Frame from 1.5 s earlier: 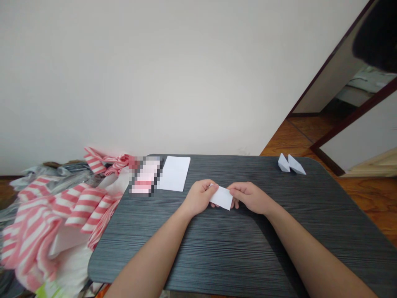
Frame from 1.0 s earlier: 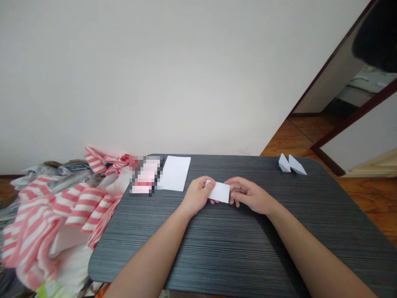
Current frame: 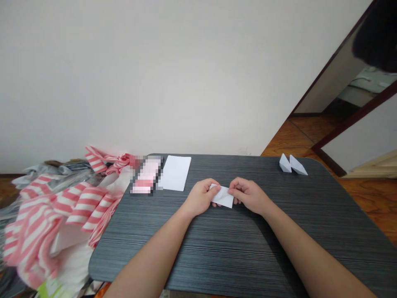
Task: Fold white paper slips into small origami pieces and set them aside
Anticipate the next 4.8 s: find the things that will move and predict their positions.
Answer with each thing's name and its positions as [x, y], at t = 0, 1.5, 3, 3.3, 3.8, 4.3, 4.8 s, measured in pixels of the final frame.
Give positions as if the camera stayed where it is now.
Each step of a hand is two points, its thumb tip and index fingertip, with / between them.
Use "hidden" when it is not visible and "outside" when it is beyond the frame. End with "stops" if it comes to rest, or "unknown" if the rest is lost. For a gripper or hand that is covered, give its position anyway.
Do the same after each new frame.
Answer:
left hand: [221, 187]/[223, 191] [221, 189]/[222, 192] [222, 189]/[223, 192] [222, 188]/[223, 191] [222, 188]/[223, 192] [227, 193]/[224, 189] [226, 192]/[222, 187]

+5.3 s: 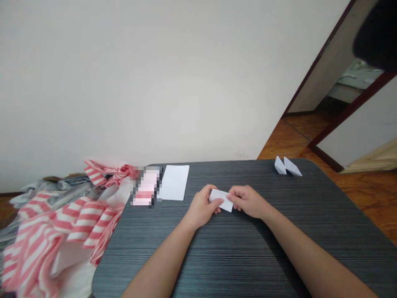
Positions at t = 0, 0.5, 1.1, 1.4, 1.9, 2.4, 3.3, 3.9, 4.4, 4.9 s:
small folded white paper: [222, 199] [222, 199] [222, 197] [222, 196] [222, 196] [220, 193] [221, 194] [223, 190] [219, 185] [221, 185]
left hand: [222, 200]/[219, 193] [222, 199]/[220, 195] [221, 197]/[220, 194] [221, 196]/[219, 192] [220, 195]/[218, 192] [218, 192]/[215, 182] [218, 193]/[217, 182] [221, 190]/[224, 187] [215, 185]/[219, 182] [218, 187]/[220, 182]
right hand: [228, 197]/[230, 203] [229, 196]/[232, 204] [231, 194]/[235, 204] [232, 193]/[236, 203] [233, 192]/[236, 202] [232, 190]/[235, 199] [232, 191]/[235, 200] [233, 186]/[236, 195] [227, 180]/[229, 188] [230, 180]/[233, 188]

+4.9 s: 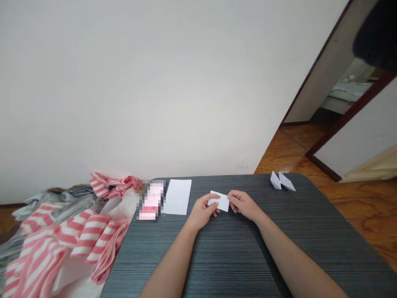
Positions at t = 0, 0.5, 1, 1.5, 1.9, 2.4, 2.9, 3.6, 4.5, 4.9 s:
right hand: [228, 197]/[231, 204] [229, 196]/[231, 204] [228, 196]/[231, 204] [230, 195]/[232, 203] [227, 197]/[227, 203] [225, 199]/[228, 207] [224, 202]/[224, 207] [225, 202]/[218, 199] [226, 200]/[219, 195] [225, 200]/[225, 207]

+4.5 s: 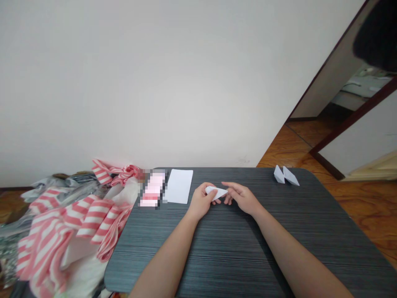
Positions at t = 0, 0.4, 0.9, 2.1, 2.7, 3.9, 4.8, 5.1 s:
left hand: [217, 190]/[216, 188] [217, 190]/[217, 188] [216, 190]/[217, 188] [217, 191]/[217, 188] [217, 191]/[217, 189] [219, 193]/[219, 191] [219, 193]/[220, 195] [218, 193]/[220, 194]
right hand: [229, 190]/[222, 185] [228, 190]/[227, 197] [227, 192]/[227, 198] [227, 191]/[227, 198] [226, 191]/[227, 198] [225, 193]/[225, 197] stops

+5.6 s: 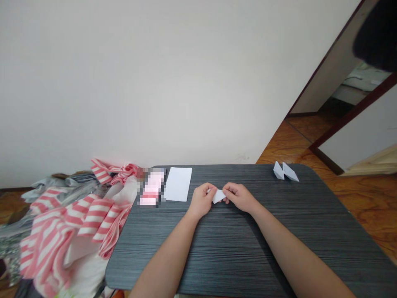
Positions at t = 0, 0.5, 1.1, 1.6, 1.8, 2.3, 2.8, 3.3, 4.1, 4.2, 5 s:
right hand: [224, 192]/[224, 196] [224, 192]/[223, 196] [225, 188]/[226, 196] [227, 186]/[225, 193] [229, 184]/[226, 192] [226, 188]/[228, 195] [226, 190]/[228, 196] [226, 188]/[229, 196] [227, 187]/[229, 195] [227, 187]/[229, 195] [227, 189]/[221, 187]

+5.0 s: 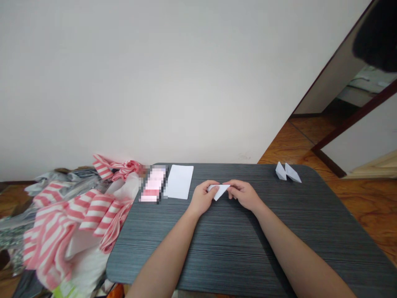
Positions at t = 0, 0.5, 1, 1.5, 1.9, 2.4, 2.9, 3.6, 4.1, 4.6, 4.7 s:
small folded white paper: [220, 191] [222, 194] [226, 197] [226, 199] [226, 201] [226, 200] [226, 197] [223, 193] stops
left hand: [218, 188]/[220, 185] [219, 189]/[219, 188] [222, 192]/[222, 190] [223, 193]/[223, 196] [224, 194]/[223, 200] [223, 193]/[222, 198] [224, 195]/[223, 198] [219, 188]/[222, 194] [217, 185]/[222, 191] [220, 189]/[222, 191] [221, 190]/[222, 191]
right hand: [229, 188]/[223, 186] [228, 188]/[229, 192] [227, 187]/[229, 191] [227, 188]/[226, 192] [226, 189]/[224, 192] [226, 188]/[225, 191] [227, 187]/[228, 192] [227, 187]/[230, 193] [228, 185]/[230, 192] [227, 187]/[228, 194] [227, 188]/[228, 195]

